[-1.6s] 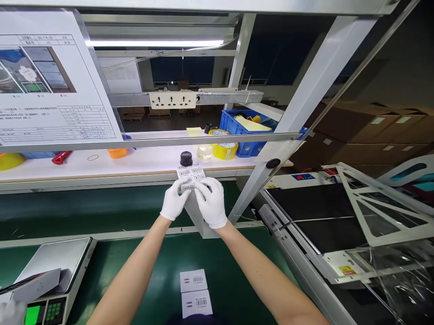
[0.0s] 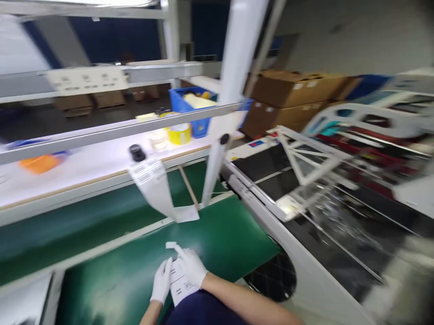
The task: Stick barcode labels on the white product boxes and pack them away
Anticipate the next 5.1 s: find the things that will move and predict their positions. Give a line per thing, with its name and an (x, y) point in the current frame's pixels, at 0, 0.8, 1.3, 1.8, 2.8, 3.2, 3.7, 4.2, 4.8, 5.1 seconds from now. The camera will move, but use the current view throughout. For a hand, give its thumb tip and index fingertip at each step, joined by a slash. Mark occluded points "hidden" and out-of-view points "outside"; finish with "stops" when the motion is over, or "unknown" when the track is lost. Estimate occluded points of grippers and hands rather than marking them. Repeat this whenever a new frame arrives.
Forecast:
white product box: hidden outside (160, 247) (175, 255) (174, 256) (172, 259) stops
barcode label: (171, 245) (176, 246) (192, 242) (178, 251) (177, 253) stops
barcode label: hidden hidden hidden hidden hidden hidden hidden (155, 178) (170, 221) (169, 244)
left hand: (171, 260)/(174, 263) (102, 321)/(102, 292) (161, 255)/(157, 239) (166, 265)/(168, 248) (166, 265)/(168, 248) (167, 266)/(168, 249) (158, 225)/(160, 216) (149, 183)/(150, 167) (151, 201)/(142, 183) (157, 252)/(160, 246)
right hand: (179, 262)/(172, 249) (179, 264)/(178, 250) (190, 246)/(188, 244) (181, 246)/(182, 249) (179, 246)/(179, 250) (160, 245)/(163, 244) (181, 204)/(180, 200) (162, 178)/(159, 175) (179, 225)/(173, 222) (179, 254)/(173, 244)

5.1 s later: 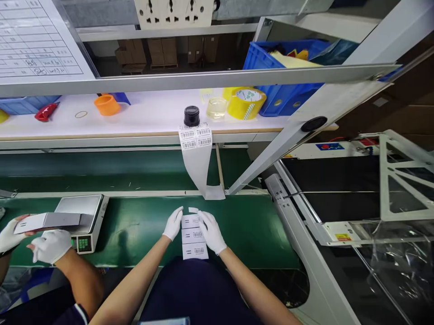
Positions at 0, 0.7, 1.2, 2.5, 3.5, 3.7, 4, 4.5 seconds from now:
white product box: (60, 221) (60, 221) (60, 221) (122, 227) (186, 202) (183, 199) stops
barcode label: (194, 210) (188, 209) (189, 211) (202, 206) (194, 204) stops
left hand: (181, 212)/(183, 208) (182, 219)/(185, 223) (180, 222)/(184, 223) (119, 232)/(122, 221) (182, 212)/(186, 202) stops
right hand: (201, 222)/(197, 212) (190, 222)/(189, 209) (189, 223)/(190, 212) (204, 220)/(205, 208) (198, 204)/(198, 205) (196, 204)/(195, 206) stops

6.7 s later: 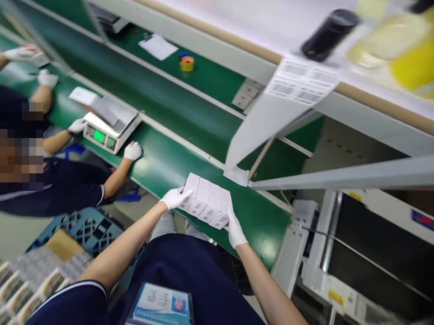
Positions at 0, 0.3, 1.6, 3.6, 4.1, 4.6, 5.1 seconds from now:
white product box: (222, 211) (187, 242) hidden hidden hidden hidden hidden
white product box: (212, 205) (174, 243) hidden hidden hidden hidden hidden
white product box: (201, 199) (164, 239) hidden hidden hidden hidden hidden
white product box: (190, 192) (143, 247) (14, 279) (37, 289) hidden hidden hidden
white product box: hidden (178, 160) (178, 160) (178, 160) (178, 160) (178, 160) (191, 175)
barcode label: (199, 206) (165, 239) hidden hidden hidden hidden hidden
barcode label: (187, 200) (152, 239) hidden hidden hidden hidden hidden
left hand: (191, 191)/(189, 190) (142, 240)/(147, 239) (30, 269)/(19, 275) (87, 274)/(92, 268) unknown
right hand: (226, 207)/(223, 204) (189, 220)/(186, 226) (46, 252)/(49, 258) unknown

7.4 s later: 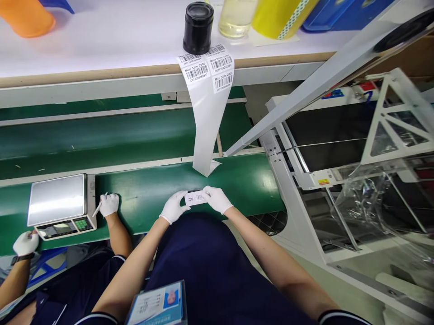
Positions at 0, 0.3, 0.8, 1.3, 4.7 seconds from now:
white product box: (196, 198) (196, 198) (196, 198) (197, 199) (200, 208)
barcode label: (201, 197) (200, 197) (199, 197) (200, 197) (202, 206)
left hand: (188, 208)/(187, 192) (188, 207)/(187, 193) (188, 207)/(188, 193) (188, 209)/(188, 196) (197, 209)/(195, 206)
right hand: (204, 193)/(204, 197) (204, 194)/(204, 197) (204, 193)/(205, 195) (203, 183)/(205, 186) (200, 204)/(199, 194)

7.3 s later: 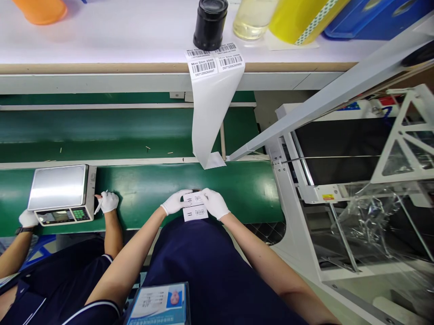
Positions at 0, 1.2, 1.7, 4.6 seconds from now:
white product box: (194, 199) (189, 210) (202, 233) hidden
barcode label: (199, 198) (193, 208) (208, 232) hidden
strip of barcode label backing paper: (211, 104) (211, 104) (202, 125) (208, 124)
left hand: (191, 204)/(192, 191) (192, 195)/(188, 191) (193, 58)/(191, 51) (192, 206)/(184, 193)
right hand: (202, 194)/(201, 197) (196, 196)/(196, 191) (238, 109)/(226, 98) unknown

